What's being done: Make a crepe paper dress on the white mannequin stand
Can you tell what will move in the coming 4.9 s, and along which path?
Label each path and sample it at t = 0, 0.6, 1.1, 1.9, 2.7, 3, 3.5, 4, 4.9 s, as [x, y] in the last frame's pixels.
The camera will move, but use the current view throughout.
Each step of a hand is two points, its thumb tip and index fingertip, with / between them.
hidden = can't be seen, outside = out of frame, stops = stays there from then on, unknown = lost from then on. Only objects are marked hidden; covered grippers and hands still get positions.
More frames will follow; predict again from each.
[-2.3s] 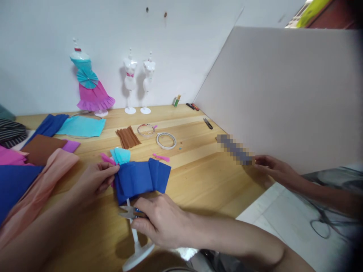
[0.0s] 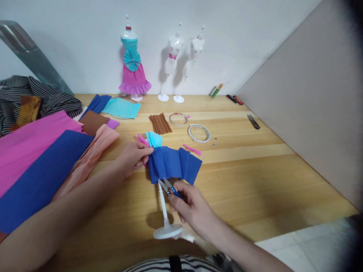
white mannequin stand with blue crepe paper skirt: [160, 168] [160, 168] [160, 168] [159, 168] [158, 167] [158, 168] [158, 166] [167, 166] [168, 167]
blue-handled thread snips: [171, 190] [175, 198] [172, 200] [172, 188] [171, 185] [172, 186] [166, 218] [183, 202] [201, 194]
left hand: [154, 149]/[146, 158] [155, 149]/[147, 159] [155, 149]/[146, 159] [155, 149]/[147, 158] [158, 148]/[146, 160] [158, 148]/[146, 159] [157, 148]/[146, 159] [161, 152]/[150, 162] [186, 139]/[182, 137]
right hand: [169, 196]/[173, 204] [173, 181]/[166, 205] [173, 207]/[168, 195] [171, 193]/[170, 184] [171, 188]/[167, 186] [171, 190]/[169, 191] [168, 226]/[166, 218] [183, 208]/[193, 212] [198, 196]/[207, 206]

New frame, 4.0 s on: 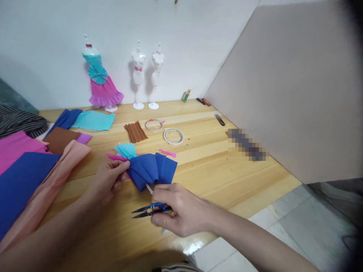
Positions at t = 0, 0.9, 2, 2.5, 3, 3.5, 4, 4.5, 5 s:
blue-handled thread snips: [153, 209] [171, 197] [170, 189] [167, 184] [161, 182] [158, 183] stops
left hand: [132, 162]/[123, 174] [156, 146]/[154, 144] [150, 151]/[155, 149] [149, 148]/[154, 146] stops
right hand: [152, 215]/[161, 216] [169, 200]/[178, 208] [168, 193]/[170, 195] [166, 188]/[167, 188] [160, 185]/[164, 189] [155, 185]/[162, 193] stops

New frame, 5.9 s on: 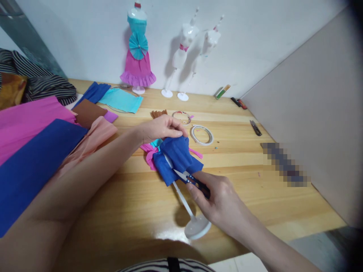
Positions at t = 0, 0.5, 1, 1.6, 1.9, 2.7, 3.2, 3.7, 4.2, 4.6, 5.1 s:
blue-handled thread snips: [191, 180] [188, 176] [187, 175] [188, 175] [185, 174] [189, 176] [190, 177] [189, 176] [191, 173] [190, 170] [192, 173]
left hand: [182, 138]/[186, 138] [184, 139]/[187, 138] [183, 139]/[186, 138] [183, 138]/[187, 138] [184, 139]/[187, 138] [183, 139]/[186, 138] [182, 138]/[186, 138] [182, 137]/[187, 138] [184, 137]/[188, 138] [181, 151]/[190, 145] [182, 148]/[189, 144]
right hand: [189, 183]/[194, 193] [184, 177]/[194, 189] [185, 177]/[194, 191] [186, 178]/[194, 190] [182, 175]/[190, 186] [186, 179]/[195, 193] [186, 180]/[194, 191] [184, 178]/[193, 191] [187, 175]/[194, 189] [189, 171]/[188, 183] [189, 175]/[195, 189]

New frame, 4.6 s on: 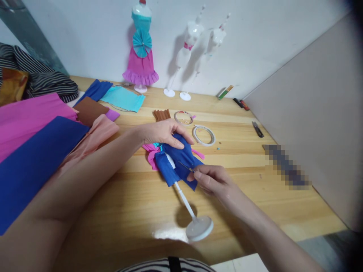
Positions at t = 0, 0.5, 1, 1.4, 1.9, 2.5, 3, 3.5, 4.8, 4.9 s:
blue-handled thread snips: [192, 171] [194, 174] [195, 175] [209, 185] [203, 183] [199, 176] [197, 173] [195, 171] stops
right hand: [192, 172]/[190, 184] [192, 176]/[197, 190] [194, 176]/[202, 191] [204, 189]/[204, 193] [206, 186]/[205, 198] [198, 177]/[203, 192] [197, 172]/[202, 188] [195, 170]/[192, 182] [192, 168]/[188, 179] [192, 168]/[188, 179]

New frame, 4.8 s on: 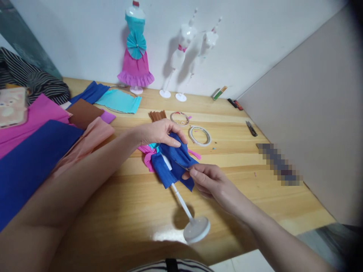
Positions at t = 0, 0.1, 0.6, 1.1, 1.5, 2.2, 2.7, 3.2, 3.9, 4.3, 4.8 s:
blue-handled thread snips: [189, 170] [189, 170] [188, 172] [192, 174] [187, 171] [185, 169] [182, 168] [182, 169] [177, 165] stops
right hand: [188, 169]/[185, 180] [188, 169]/[185, 180] [188, 172]/[189, 184] [192, 174]/[190, 186] [186, 171]/[186, 183] [184, 170]/[193, 184] [180, 169]/[190, 181] [180, 169]/[189, 180] [176, 166]/[183, 178] [176, 166]/[181, 178] [176, 166]/[185, 180]

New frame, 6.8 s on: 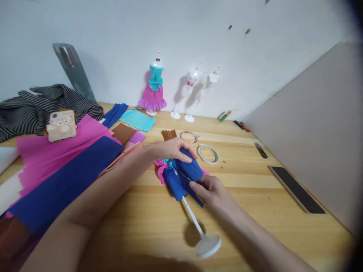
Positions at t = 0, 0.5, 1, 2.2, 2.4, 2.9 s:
right hand: [187, 182]/[193, 192] [191, 184]/[202, 196] [190, 181]/[201, 192] [187, 179]/[194, 189] [187, 178]/[192, 189] [188, 177]/[199, 189]

